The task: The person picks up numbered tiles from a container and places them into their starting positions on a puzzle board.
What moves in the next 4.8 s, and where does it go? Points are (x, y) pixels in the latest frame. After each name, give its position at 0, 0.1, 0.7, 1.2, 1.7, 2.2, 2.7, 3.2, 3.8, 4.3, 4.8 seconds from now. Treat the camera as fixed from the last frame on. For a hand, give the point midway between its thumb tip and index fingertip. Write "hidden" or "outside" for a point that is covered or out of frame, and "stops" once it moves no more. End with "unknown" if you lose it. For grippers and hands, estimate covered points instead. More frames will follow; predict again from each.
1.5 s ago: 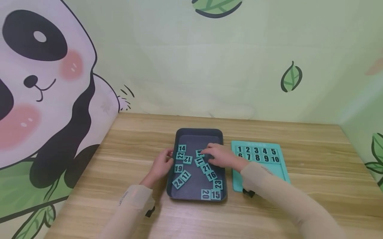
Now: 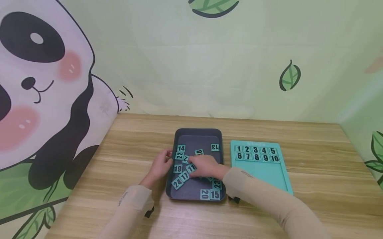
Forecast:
teal number tile 11: (191, 169) (190, 169) (189, 170) (194, 162) (219, 152) (239, 159) (241, 163) stops
right hand: (187, 166) (187, 166) (188, 166) (192, 158) (215, 149) (232, 156) (234, 160) (231, 158) (204, 155) (190, 160) (190, 162)

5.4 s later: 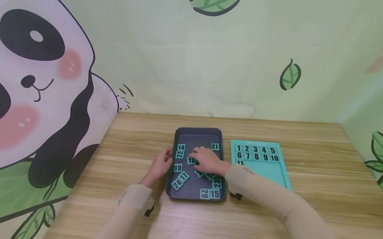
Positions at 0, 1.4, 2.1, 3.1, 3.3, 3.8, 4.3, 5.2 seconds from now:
teal number tile 12: (191, 161) (218, 158) (249, 156) (249, 163) (249, 163) hidden hidden hidden
right hand: (189, 158) (214, 156) (243, 153) (243, 161) (240, 160) (223, 147) (210, 145) (209, 148)

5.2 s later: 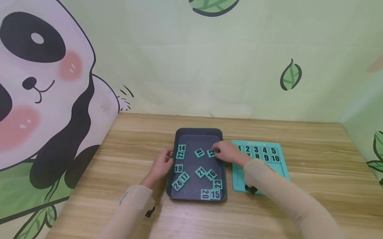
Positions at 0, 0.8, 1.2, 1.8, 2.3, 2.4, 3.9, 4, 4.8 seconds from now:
teal number tile 13: (212, 153) (211, 154) (209, 158) (208, 157) (225, 157) (228, 157) (260, 165) (259, 165) hidden
right hand: (209, 149) (205, 152) (204, 155) (205, 154) (221, 154) (224, 155) (252, 162) (252, 162) (229, 149)

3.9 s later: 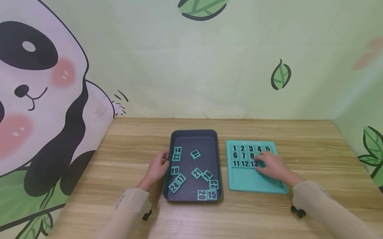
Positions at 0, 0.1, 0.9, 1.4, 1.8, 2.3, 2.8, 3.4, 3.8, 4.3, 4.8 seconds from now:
teal number tile 14: (178, 150) (178, 150) (178, 150) (178, 150) (178, 150) (178, 149) (181, 149) (186, 148) (196, 149) (218, 155) (246, 157)
right hand: (247, 161) (247, 161) (224, 149) (194, 143) (182, 141) (177, 146) (179, 148) (184, 146) (193, 148) (213, 153) (239, 155)

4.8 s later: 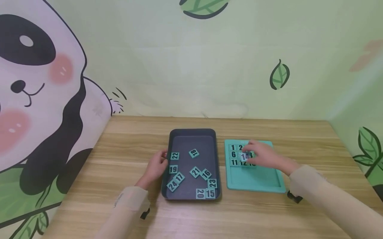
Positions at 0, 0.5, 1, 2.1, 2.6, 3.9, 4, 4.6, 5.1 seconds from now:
teal number tile 14: (245, 157) (260, 161) (260, 164) hidden (260, 164) stops
teal number tile 15: (210, 194) (210, 194) (210, 194) (210, 194) (210, 194) (210, 191) (210, 189) (208, 181) (204, 183)
right hand: (238, 154) (252, 159) (253, 161) (218, 150) (200, 156) (202, 184) (202, 183) (202, 176) (200, 178)

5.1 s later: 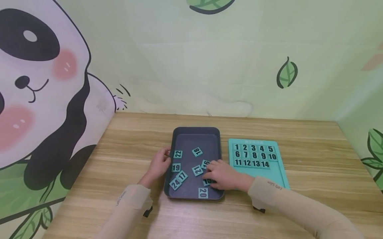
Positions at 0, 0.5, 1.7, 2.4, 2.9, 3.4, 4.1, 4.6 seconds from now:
teal number tile 15: (208, 182) (210, 177) (272, 160) (274, 165) stops
right hand: (203, 177) (205, 172) (263, 156) (265, 161) (256, 157) (227, 154) (203, 161) (200, 161)

